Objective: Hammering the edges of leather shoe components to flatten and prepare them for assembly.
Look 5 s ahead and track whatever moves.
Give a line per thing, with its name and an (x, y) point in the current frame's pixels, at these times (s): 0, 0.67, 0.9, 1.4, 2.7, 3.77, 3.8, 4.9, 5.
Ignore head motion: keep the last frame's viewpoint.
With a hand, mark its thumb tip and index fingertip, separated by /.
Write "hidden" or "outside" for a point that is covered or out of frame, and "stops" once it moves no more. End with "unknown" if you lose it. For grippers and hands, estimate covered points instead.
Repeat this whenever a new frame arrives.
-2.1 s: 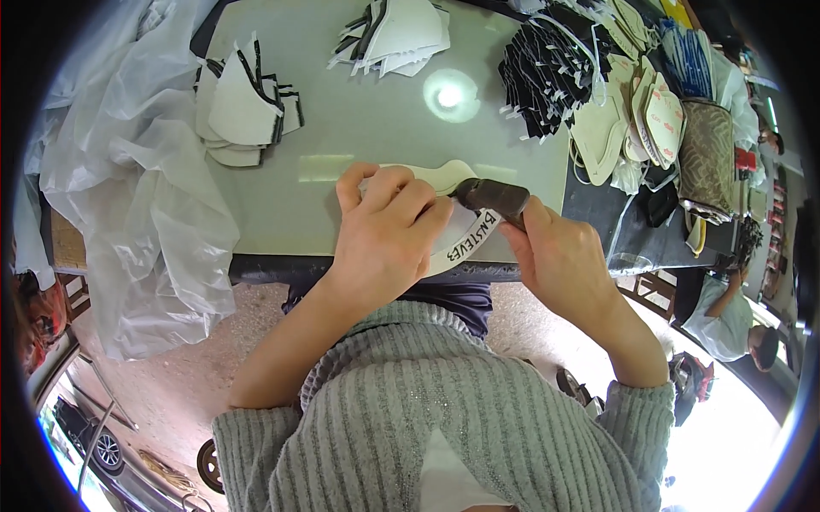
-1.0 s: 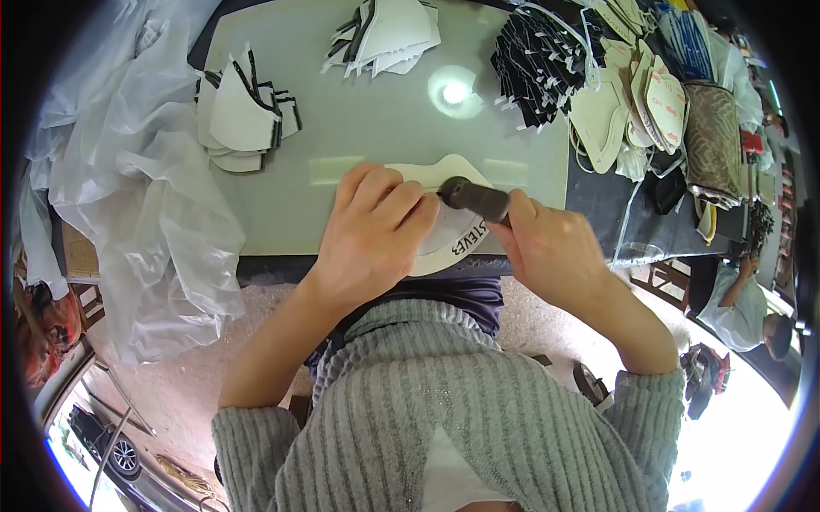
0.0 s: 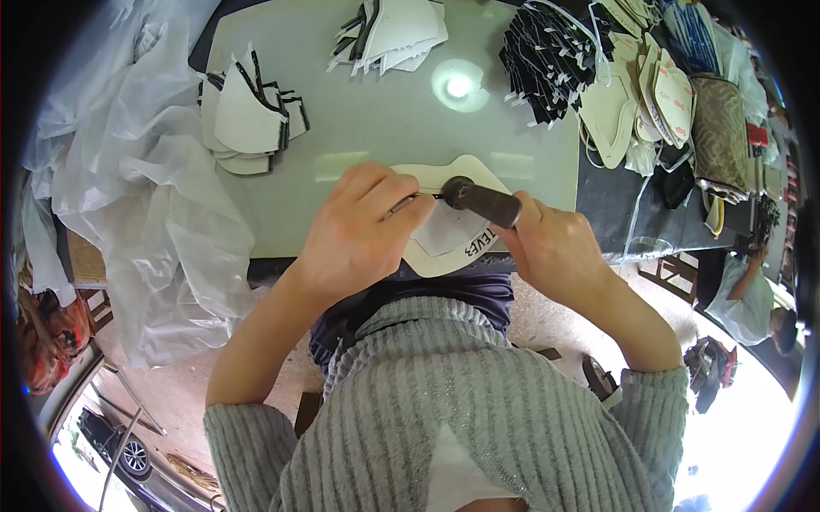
hammer with wooden handle: (492, 205) (473, 208) (475, 201) (458, 215) (454, 188) (503, 220) (481, 228) (463, 189) (449, 195)
cream template marked BNSTEVE3: (441, 220) (437, 220) (437, 218) (429, 224) (429, 214) (427, 228) stops
white leather piece with black edge: (441, 225) (435, 227) (434, 224) (429, 231) (431, 221) (430, 233) stops
left hand: (403, 222)/(423, 203) (399, 213)/(416, 197) (390, 214)/(403, 198) (394, 215)/(404, 198) (385, 219)/(392, 200) (382, 213)/(377, 185) (382, 211)/(379, 184) (381, 216)/(395, 198) (382, 218)/(394, 198)
right hand: (493, 230)/(525, 225) (481, 230)/(515, 223) (481, 228)/(513, 219) (468, 236)/(503, 229) (465, 216)/(497, 206) (492, 240)/(523, 222) (491, 242)/(520, 227) (469, 215)/(506, 208) (463, 214)/(500, 206)

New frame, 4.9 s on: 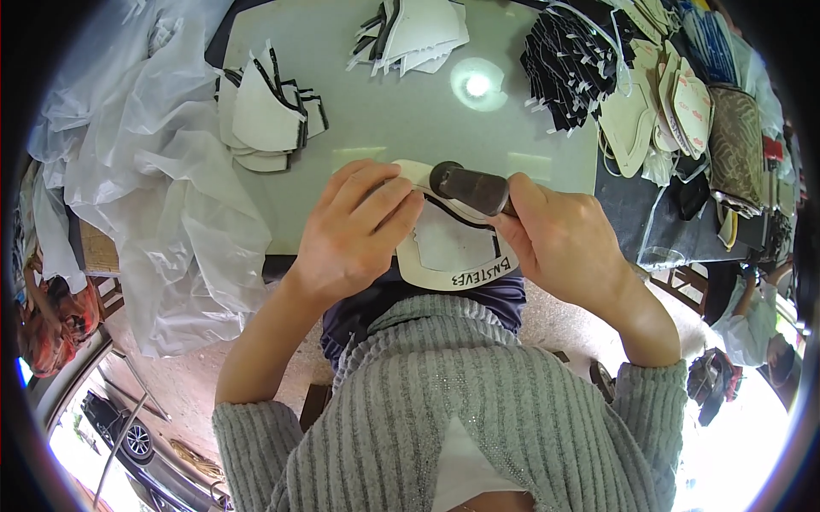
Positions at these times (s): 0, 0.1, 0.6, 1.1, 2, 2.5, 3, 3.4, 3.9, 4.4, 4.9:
hammer with wooden handle: (482, 192) (467, 198) (459, 196) (460, 197) (537, 222) (521, 186) (512, 133) (519, 128) (545, 151) (546, 113) (548, 66)
cream template marked BNSTEVE3: (446, 230) (447, 230) (441, 233) (441, 232) (447, 223) (436, 210) (448, 189) stops
white leather piece with black edge: (447, 238) (448, 238) (444, 242) (444, 240) (443, 234) (466, 249) (343, 162) (239, 99) stops
white leather piece with black edge: (427, 26) (427, 26) (427, 26) (427, 26) (427, 26) (427, 26) (427, 26) (438, 25) (430, 23) (467, 55) (459, 60)
left hand: (398, 215)/(413, 198) (399, 217)/(412, 198) (402, 209)/(407, 198) (399, 202)/(398, 180) (409, 209)/(402, 173) (445, 250)/(443, 236) (330, 69)/(309, 27) (414, 35)/(407, 32) (366, 49)/(368, 36) (412, 70)/(432, 61) (429, 87)/(432, 71)
right hand: (487, 219)/(524, 213) (481, 217)/(518, 211) (476, 216)/(509, 206) (476, 218)/(508, 207) (521, 250)/(536, 247) (512, 186)/(496, 212) (503, 132)/(499, 165) (510, 125)/(502, 156) (532, 151)/(521, 180) (516, 112)/(510, 130) (474, 78)/(502, 64)

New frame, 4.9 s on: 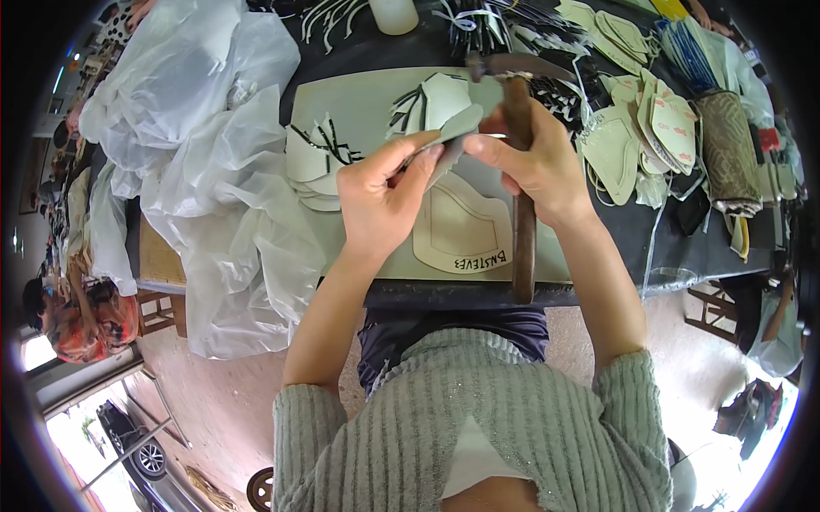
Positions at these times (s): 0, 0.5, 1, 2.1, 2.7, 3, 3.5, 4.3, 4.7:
hammer with wooden handle: (518, 122) (531, 104) (535, 211) (518, 205) (501, 204) (506, 203) (517, 234) (531, 219) (515, 234)
cream template marked BNSTEVE3: (459, 227) (459, 227) (462, 237) (457, 236) (457, 236) (458, 241) (470, 249) (487, 252) (487, 253)
white leather piece with black edge: (454, 128) (399, 133) (441, 215) (462, 222) (453, 228) (457, 238) (473, 249) (488, 253) (488, 255)
left hand: (437, 149)/(439, 137) (356, 154)/(365, 126) (426, 206)/(418, 149) (450, 220)/(450, 166) (437, 233)/(426, 180) (440, 240)/(433, 195) (451, 251)/(454, 226) (466, 261)/(477, 241) (465, 260)/(476, 240)
right hand: (465, 139)/(488, 126) (484, 109)/(503, 94) (518, 217)/(520, 220) (494, 227)/(512, 227) (485, 236)/(514, 223) (492, 229)/(519, 222) (521, 257)/(549, 256) (528, 246)/(555, 244) (526, 247)/(554, 243)

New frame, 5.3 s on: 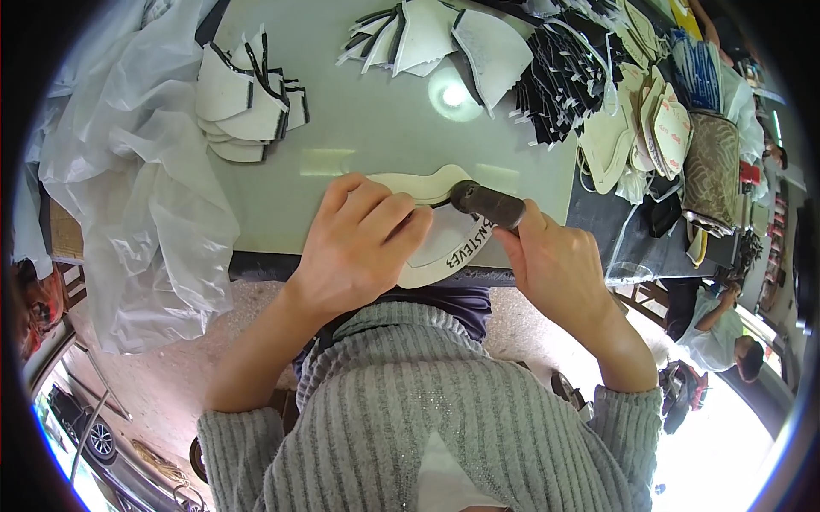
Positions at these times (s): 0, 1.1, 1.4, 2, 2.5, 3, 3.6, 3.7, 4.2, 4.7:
hammer with wooden handle: (495, 206) (484, 218) (472, 222) (475, 213) (468, 217) (470, 211) (458, 209) (463, 207) (443, 215) (456, 207)
cream template marked BNSTEVE3: (441, 230) (428, 230) (428, 231) (431, 223) (428, 225) stops
white leather piece with black edge: (445, 236) (431, 236) (429, 239) (430, 230) (428, 232) stops
left hand: (401, 232)/(425, 215) (384, 230)/(408, 209) (383, 233)/(408, 209) (385, 225)/(406, 203) (387, 223)/(405, 203) (381, 225)/(393, 204) (381, 230)/(390, 209) stops
right hand: (494, 231)/(531, 238) (486, 242)/(520, 244) (481, 246)/(508, 241) (475, 238)/(508, 240) (461, 240)/(497, 238) (461, 238)/(498, 237) (458, 235)/(495, 235) (464, 233)/(500, 233) (452, 241)/(491, 240) (459, 235)/(495, 235)

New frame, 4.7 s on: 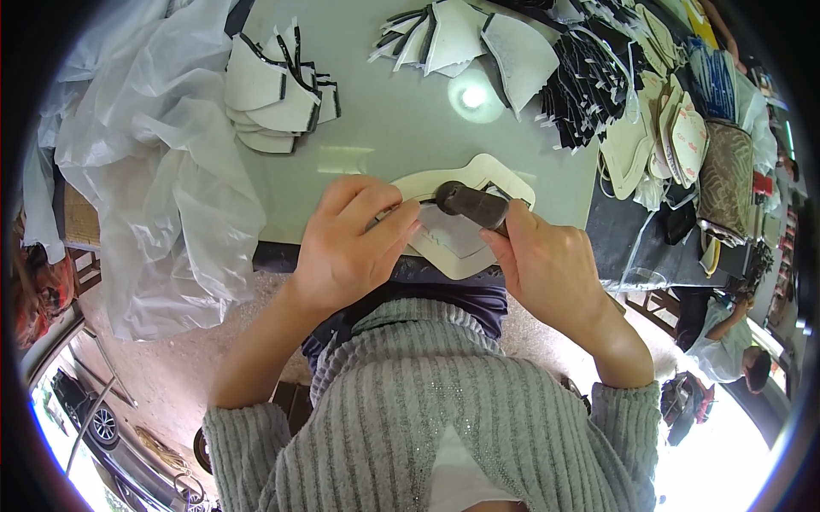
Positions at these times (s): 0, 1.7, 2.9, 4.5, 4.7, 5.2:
hammer with wooden handle: (480, 207) (457, 208) (490, 243) (503, 188) (503, 186) (542, 187)
cream template marked BNSTEVE3: (448, 225) (444, 229) (423, 223) (426, 195) stops
white leather piece with black edge: (450, 232) (445, 237) (266, 87) stops
white leather piece with black edge: (520, 59) (520, 59) (520, 59) (520, 59) (520, 59) (448, 159)
left hand: (405, 226)/(414, 206) (404, 232)/(407, 210) (380, 170)/(402, 142) (454, 55)/(461, 7) (501, 33)/(511, 6) (440, 153)/(450, 115)
right hand: (483, 235)/(518, 236) (469, 231)/(503, 224) (500, 264)/(530, 262) (499, 189)/(483, 214) (497, 189)/(481, 213) (503, 197)/(509, 189)

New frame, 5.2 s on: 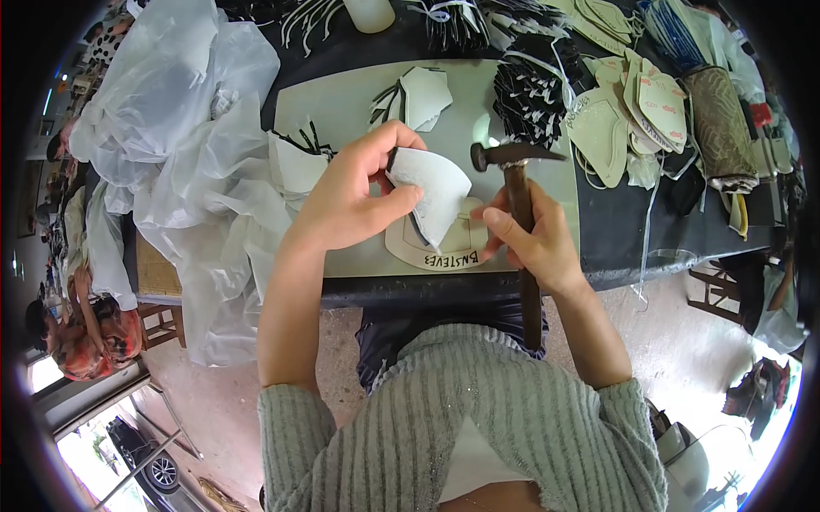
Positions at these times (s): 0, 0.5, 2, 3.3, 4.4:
hammer with wooden handle: (518, 195) (526, 200) (506, 195) (482, 196) (483, 196)
white leather piece with black edge: (432, 192) (402, 195) (444, 237) (435, 235) (434, 239)
left hand: (420, 189)/(420, 160) (405, 192)/(407, 157) (440, 230)/(445, 203) (420, 242)/(409, 206) (424, 243)/(416, 212)
right hand: (484, 211)/(494, 205) (492, 219)/(503, 212) (481, 216)/(492, 207) (476, 231)/(492, 208) (480, 226)/(493, 210)

